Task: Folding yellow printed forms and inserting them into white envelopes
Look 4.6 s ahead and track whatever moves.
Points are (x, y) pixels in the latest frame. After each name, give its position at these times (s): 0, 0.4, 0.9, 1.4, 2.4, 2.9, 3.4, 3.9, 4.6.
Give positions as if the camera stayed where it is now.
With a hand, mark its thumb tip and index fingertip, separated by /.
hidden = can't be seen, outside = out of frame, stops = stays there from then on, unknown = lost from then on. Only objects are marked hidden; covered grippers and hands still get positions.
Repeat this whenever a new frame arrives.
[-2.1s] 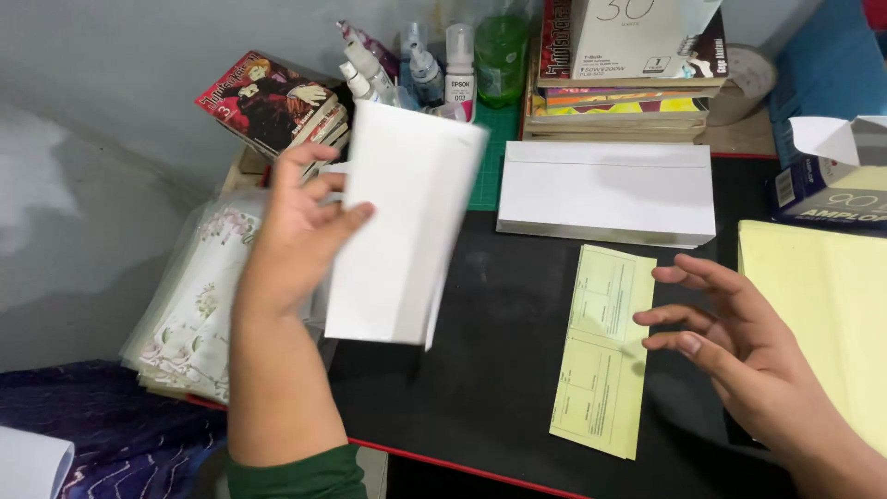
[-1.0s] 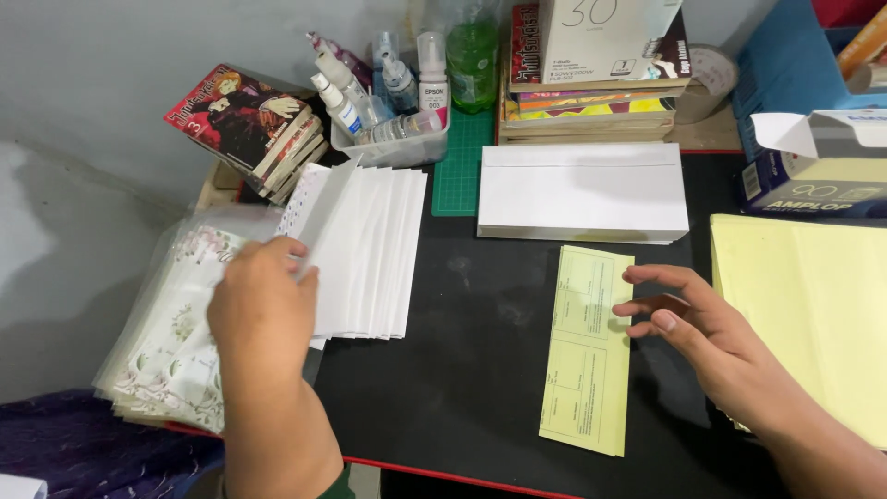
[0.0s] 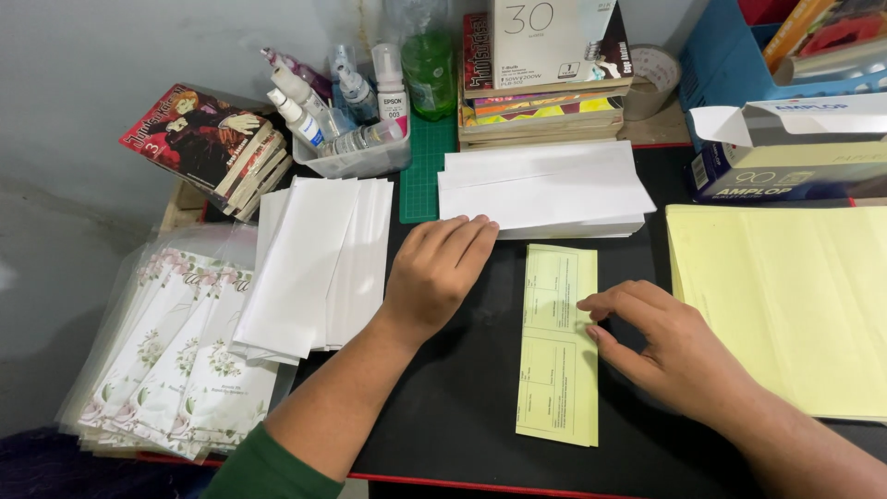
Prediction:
white envelope: (545, 189) (538, 239) (535, 282) (546, 273) (548, 258) (564, 301) (548, 281) (551, 269) (541, 295)
left hand: (481, 229)/(492, 226) (477, 262)/(473, 270) (459, 263)/(411, 203) (518, 316)/(518, 270) (562, 347)/(491, 248) (555, 333)/(448, 282) (543, 353)/(429, 264) (547, 338)/(455, 223) (519, 327)/(482, 221)
right hand: (592, 331)/(587, 318) (709, 250)/(667, 259) (612, 320)/(603, 276) (573, 340)/(594, 246) (575, 338)/(567, 297) (567, 383)/(559, 325) (595, 334)/(634, 304) (555, 321)/(562, 322) (536, 414)/(547, 342)

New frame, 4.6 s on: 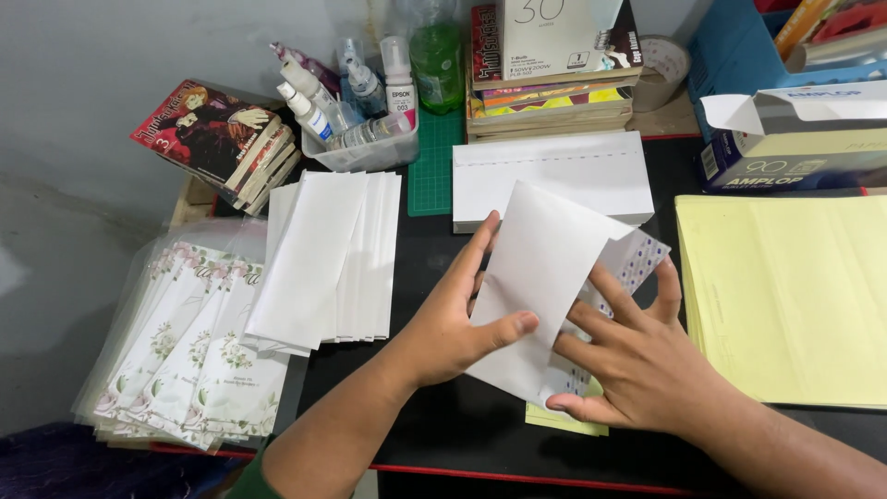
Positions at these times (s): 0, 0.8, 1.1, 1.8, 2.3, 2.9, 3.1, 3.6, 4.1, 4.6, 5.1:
white envelope: (552, 288) (460, 285) (464, 281) (443, 267) (440, 266) (448, 265) (464, 263) (482, 262) (492, 266) (500, 267) (516, 269)
folded yellow printed form: (561, 416) (561, 416) (573, 348) (641, 281) (585, 277) (620, 259) (643, 244) (566, 278) (569, 286) (577, 290) (595, 294)
left hand: (532, 318)/(493, 214) (469, 290)/(415, 179) (473, 290)/(419, 180) (460, 268)/(383, 174) (458, 270)/(380, 175) (469, 267)/(375, 176) (488, 265)/(385, 181) (511, 279)/(411, 187) (527, 292)/(426, 190) (544, 308)/(432, 193) (545, 317)/(445, 202)
right hand: (547, 407)/(558, 335) (570, 299)/(584, 223) (566, 316)/(586, 232) (662, 417)/(666, 388) (623, 289)/(664, 231) (640, 279)/(701, 192) (675, 274)/(717, 228) (594, 312)/(588, 265) (587, 319)/(586, 266) (588, 319)/(588, 265) (578, 326)/(578, 265)

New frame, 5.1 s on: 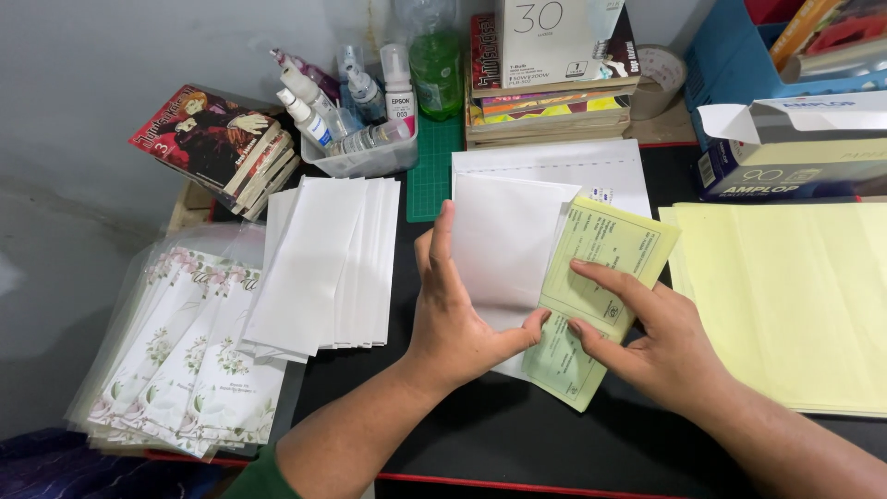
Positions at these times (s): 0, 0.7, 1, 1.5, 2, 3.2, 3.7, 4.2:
white envelope: (516, 274) (513, 271) (512, 275) (519, 269) (523, 278) (545, 290) (525, 270) (546, 290)
folded yellow printed form: (596, 301) (592, 288) (593, 293) (607, 281) (601, 284) hidden hidden hidden
left hand: (544, 322)/(445, 208) (520, 306)/(435, 211) (514, 305)/(433, 212) (494, 276)/(459, 207) (490, 262)/(488, 220) (531, 290)/(530, 250) (518, 277)/(506, 240) (482, 265)/(475, 242)
right hand: (577, 331)/(577, 271) (591, 315)/(592, 253) (592, 320)/(596, 251) (607, 305)/(625, 253) (606, 303)/(609, 241) (586, 312)/(579, 272) (605, 294)/(606, 271) (612, 324)/(608, 297)

